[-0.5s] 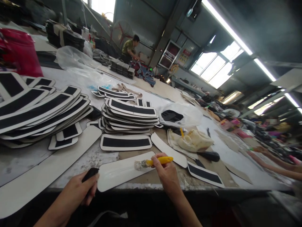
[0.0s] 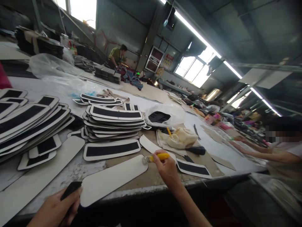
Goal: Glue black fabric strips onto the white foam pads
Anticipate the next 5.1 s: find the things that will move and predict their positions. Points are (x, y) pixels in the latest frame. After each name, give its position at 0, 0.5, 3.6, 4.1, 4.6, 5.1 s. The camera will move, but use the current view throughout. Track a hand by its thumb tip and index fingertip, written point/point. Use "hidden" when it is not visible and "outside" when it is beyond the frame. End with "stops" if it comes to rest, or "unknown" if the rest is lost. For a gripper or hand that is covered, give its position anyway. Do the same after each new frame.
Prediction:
yellow-handled glue brush: (156, 158) (139, 166) hidden hidden (116, 177) (132, 185)
black fabric strip: hidden hidden hidden hidden (84, 201) (107, 203)
bunch of black fabric strips: (71, 190) (70, 190) hidden hidden (53, 224) outside
right hand: (154, 154)/(154, 156) (136, 161)/(137, 163) unknown

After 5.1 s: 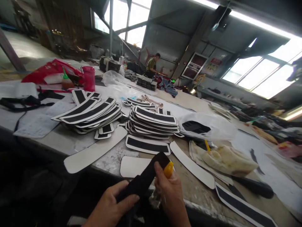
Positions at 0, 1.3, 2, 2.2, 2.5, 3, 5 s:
yellow-handled glue brush: (165, 177) (192, 186) (139, 160) (135, 159) (134, 159) (161, 159) (168, 161)
black fabric strip: (144, 181) (183, 175) (144, 168) (141, 167) (140, 166) (144, 167) (143, 170)
bunch of black fabric strips: (126, 197) (107, 185) (110, 165) (112, 162) (115, 160) (115, 161) hidden
left hand: (141, 194)/(139, 192) (115, 184)/(113, 195) (122, 163)/(121, 172) (124, 161)/(121, 171) (126, 159)/(121, 168) (126, 161)/(119, 168) unknown
right hand: (155, 163)/(158, 174) (181, 176)/(180, 188) (138, 167)/(143, 169) (134, 165)/(139, 167) (133, 164)/(137, 168) (157, 164)/(161, 167) (167, 164)/(169, 165)

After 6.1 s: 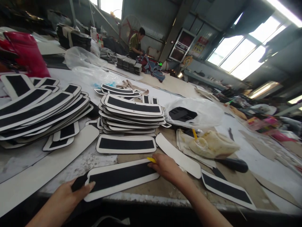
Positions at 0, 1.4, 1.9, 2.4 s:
yellow-handled glue brush: (152, 160) (172, 172) (182, 196) (181, 188)
white foam pad: (123, 177) (115, 181) (113, 187) (125, 181)
black fabric strip: (123, 177) (116, 179) (114, 186) (125, 180)
bunch of black fabric strips: (79, 183) hidden hidden (43, 204)
right hand: (151, 164)/(153, 164) (157, 170)/(158, 174) (167, 180)/(166, 180) (162, 174)/(168, 181)

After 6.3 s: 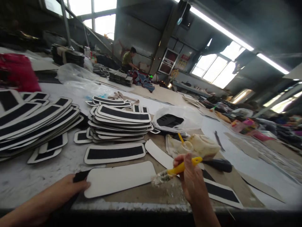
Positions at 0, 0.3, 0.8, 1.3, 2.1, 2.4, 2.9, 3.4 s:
yellow-handled glue brush: (177, 170) (127, 175) (119, 178) (156, 170) (112, 194) (121, 180) (153, 172) (147, 181)
white foam pad: (121, 178) (116, 181) (115, 180) (113, 181) (112, 180) (112, 181) (110, 184) (106, 189)
bunch of black fabric strips: (81, 178) (76, 188) (77, 189) (77, 191) (75, 190) (74, 189) (74, 190) (31, 183)
left hand: (94, 182)/(92, 183) (91, 190)/(94, 188) (88, 192)/(83, 204) (91, 188)/(86, 205) (88, 189)/(92, 194) (88, 190)/(91, 194) (89, 188)/(84, 201) (51, 180)/(61, 179)
right hand: (189, 154)/(177, 161) (133, 160)/(129, 167) (127, 163)/(124, 173) (154, 164)/(153, 168) (115, 180)/(108, 191) (127, 166)/(124, 176) (152, 163)/(150, 170) (134, 172)/(132, 181)

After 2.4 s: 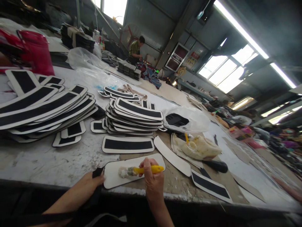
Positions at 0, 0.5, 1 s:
yellow-handled glue brush: (141, 170) (167, 166) (170, 174)
white foam pad: (134, 170) (132, 172) (133, 177)
bunch of black fabric strips: (98, 173) (97, 174) (70, 165)
left hand: (111, 175)/(111, 179) (111, 174)/(104, 184) (89, 164)/(91, 164)
right hand: (146, 159)/(142, 167) (167, 158)/(163, 163) (159, 165)/(154, 172)

